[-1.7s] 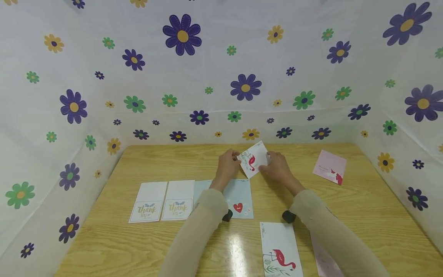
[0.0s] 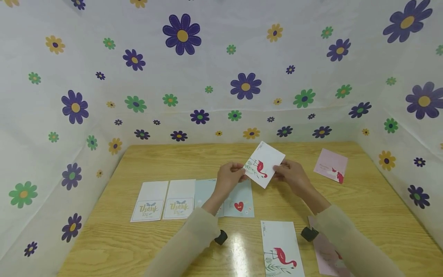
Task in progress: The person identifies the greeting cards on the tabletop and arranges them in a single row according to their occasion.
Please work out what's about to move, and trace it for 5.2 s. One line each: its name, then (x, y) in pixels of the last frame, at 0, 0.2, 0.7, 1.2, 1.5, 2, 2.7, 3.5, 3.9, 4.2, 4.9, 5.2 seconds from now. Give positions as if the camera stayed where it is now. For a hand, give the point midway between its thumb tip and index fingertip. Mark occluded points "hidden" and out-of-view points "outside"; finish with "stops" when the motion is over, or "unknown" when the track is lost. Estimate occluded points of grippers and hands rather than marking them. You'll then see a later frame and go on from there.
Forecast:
white flamingo card: (264, 165) (265, 167) (266, 174) (266, 179) (266, 184) (271, 188) (271, 193) stops
left hand: (245, 168) (246, 171) (248, 178) (251, 181) (252, 183) (256, 190) (258, 201) (256, 200) stops
right hand: (274, 165) (275, 166) (277, 170) (277, 174) (277, 176) (280, 179) (279, 183) (276, 182) (278, 183) stops

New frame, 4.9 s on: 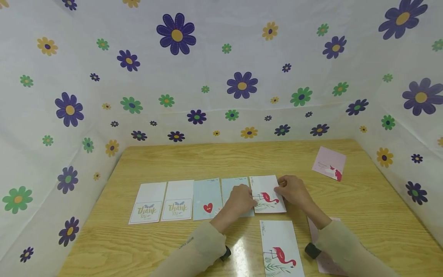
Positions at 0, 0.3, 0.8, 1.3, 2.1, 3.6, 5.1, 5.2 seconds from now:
left hand: (254, 201) (253, 202) (254, 201) (255, 199) (257, 204) (262, 224) (260, 228) (260, 228)
right hand: (276, 185) (275, 185) (276, 185) (275, 185) (273, 187) (282, 220) (282, 227) (282, 226)

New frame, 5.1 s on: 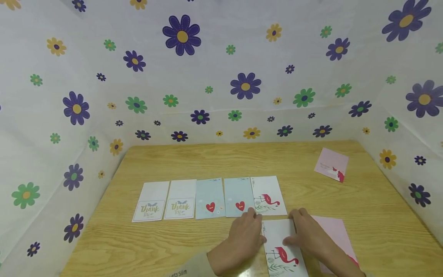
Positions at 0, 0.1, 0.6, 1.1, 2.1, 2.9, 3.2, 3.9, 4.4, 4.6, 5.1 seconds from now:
white flamingo card: (284, 248) (284, 248) (283, 247) (280, 243) (278, 226) (285, 216) (287, 213) (291, 205) (293, 200) (295, 198) (298, 192)
left hand: (262, 228) (263, 228) (263, 224) (261, 216) (261, 203) (266, 200) (268, 195) (272, 187) (275, 183) (276, 183) (279, 184)
right hand: (284, 227) (284, 227) (286, 222) (286, 220) (287, 214) (293, 202) (295, 199) (299, 191) (303, 187) (304, 185) (307, 180)

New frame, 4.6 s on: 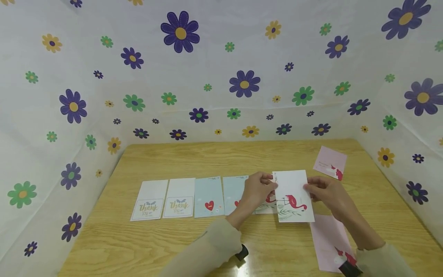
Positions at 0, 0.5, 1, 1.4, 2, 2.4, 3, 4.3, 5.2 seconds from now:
white flamingo card: (293, 196) (296, 191) (298, 189) (300, 189) (299, 189) (299, 189) (298, 191) stops
left hand: (275, 181) (277, 183) (280, 182) (281, 184) (280, 191) stops

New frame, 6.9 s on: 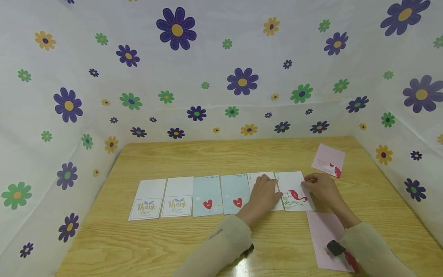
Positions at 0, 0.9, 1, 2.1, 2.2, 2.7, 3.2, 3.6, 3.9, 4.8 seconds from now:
pink unicorn card: (330, 240) (330, 240) (330, 240) (333, 242) (333, 242) (332, 245) (331, 248) (326, 232) (319, 221) (323, 208)
left hand: (278, 186) (300, 204) (301, 206) (311, 218) (310, 220) (310, 223) (311, 216) (306, 205) (300, 197) (300, 186)
right hand: (302, 181) (315, 196) (317, 200) (322, 220) (322, 220) (321, 224) (323, 222) (322, 209) (324, 200) (329, 197)

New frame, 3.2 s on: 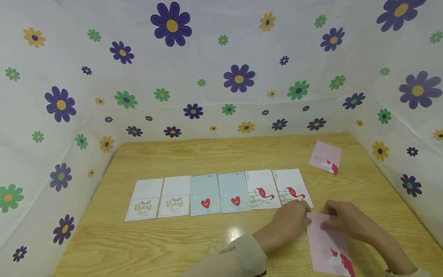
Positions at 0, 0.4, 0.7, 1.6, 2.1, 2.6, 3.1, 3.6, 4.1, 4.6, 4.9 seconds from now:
pink unicorn card: (329, 244) (324, 228) (317, 217) (321, 205) (323, 197) (323, 190) (328, 188) (330, 190) (329, 187) (327, 187) (325, 188)
left hand: (309, 213) (304, 202) (298, 194) (297, 183) (302, 191) (303, 183) (311, 188) (313, 197) (313, 197) (308, 193) (308, 193)
right hand: (321, 219) (319, 206) (322, 197) (327, 193) (330, 186) (333, 185) (339, 183) (341, 183) (340, 180) (337, 178) (334, 180)

